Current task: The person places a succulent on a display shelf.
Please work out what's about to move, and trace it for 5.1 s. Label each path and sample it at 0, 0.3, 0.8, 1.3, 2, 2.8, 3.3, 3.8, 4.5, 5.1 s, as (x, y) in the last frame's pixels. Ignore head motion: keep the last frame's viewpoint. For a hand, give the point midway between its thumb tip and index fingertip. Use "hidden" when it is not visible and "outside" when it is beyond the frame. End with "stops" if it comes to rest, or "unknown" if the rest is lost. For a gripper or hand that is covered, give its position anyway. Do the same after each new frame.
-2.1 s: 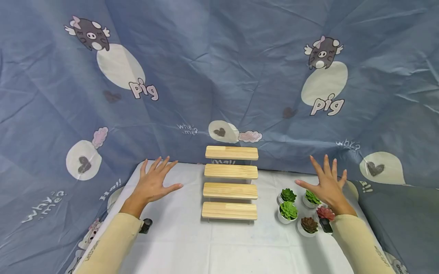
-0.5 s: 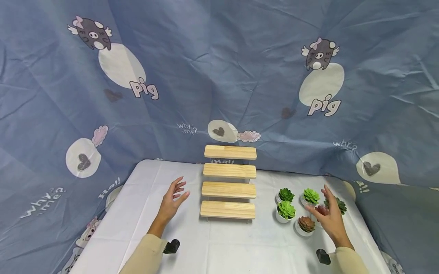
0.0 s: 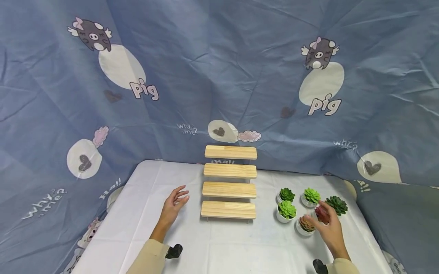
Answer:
brown succulent in white pot: (305, 225) (305, 225) (305, 225) (305, 225) (306, 225) (304, 224) (306, 222) (308, 214) (291, 188) (268, 169)
left hand: (182, 191) (186, 197) (194, 206) (198, 209) stops
right hand: (308, 206) (305, 211) (304, 221) (305, 224) (302, 225) (299, 222) (301, 221) (303, 212) (287, 186) (263, 168)

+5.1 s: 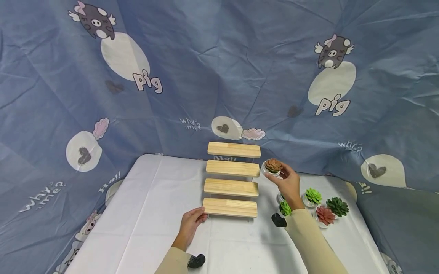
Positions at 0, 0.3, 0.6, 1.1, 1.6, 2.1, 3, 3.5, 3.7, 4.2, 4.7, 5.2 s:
brown succulent in white pot: (272, 168) (262, 160) (256, 154) (240, 145) (228, 143) (224, 143) stops
right hand: (267, 167) (257, 159) (251, 153) (235, 144) (222, 142) (220, 143) (230, 146) (254, 156) (264, 161) (280, 174) (288, 190) (288, 203)

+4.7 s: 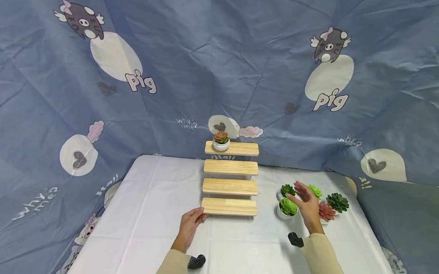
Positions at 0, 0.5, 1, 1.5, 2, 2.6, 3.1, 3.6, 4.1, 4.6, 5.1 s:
bright green succulent in tall white pot: (287, 208) (287, 208) (288, 208) (288, 208) (287, 208) (284, 205) (281, 195) (277, 179) (269, 167) (261, 156) (254, 146)
right hand: (287, 188) (287, 200) (284, 207) (283, 208) (282, 207) (280, 203) (277, 193) (272, 178) (264, 167) (257, 154) (249, 144)

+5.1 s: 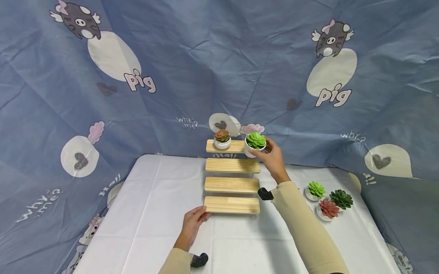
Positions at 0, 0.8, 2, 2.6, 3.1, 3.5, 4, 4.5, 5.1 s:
bright green succulent in tall white pot: (255, 144) (243, 137) stops
right hand: (250, 142) (239, 135) (253, 145) (275, 159) (285, 173) (288, 182) (288, 188) (287, 190) (285, 192)

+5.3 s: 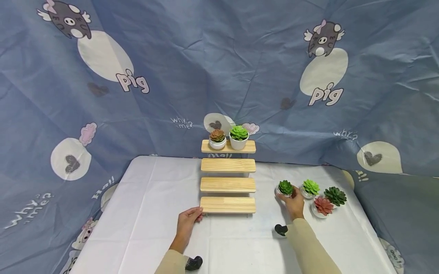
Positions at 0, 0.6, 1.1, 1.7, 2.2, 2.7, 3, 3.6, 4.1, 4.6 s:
small dark green succulent in round white pot: (285, 190) (285, 190) (285, 188) (280, 185) (274, 181) (267, 177) (260, 174) (246, 168) (234, 162) (223, 161)
right hand: (280, 190) (281, 191) (279, 189) (274, 185) (268, 181) (262, 177) (254, 175) (241, 169) (230, 164) (218, 162)

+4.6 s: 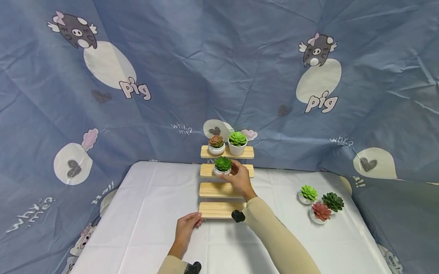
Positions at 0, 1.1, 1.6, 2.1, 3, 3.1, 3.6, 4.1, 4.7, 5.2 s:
small dark green succulent in round white pot: (222, 166) (212, 165) stops
right hand: (218, 167) (209, 166) (221, 169) (245, 170) (296, 182) (301, 183) (317, 196) (317, 205) (318, 214) (316, 214)

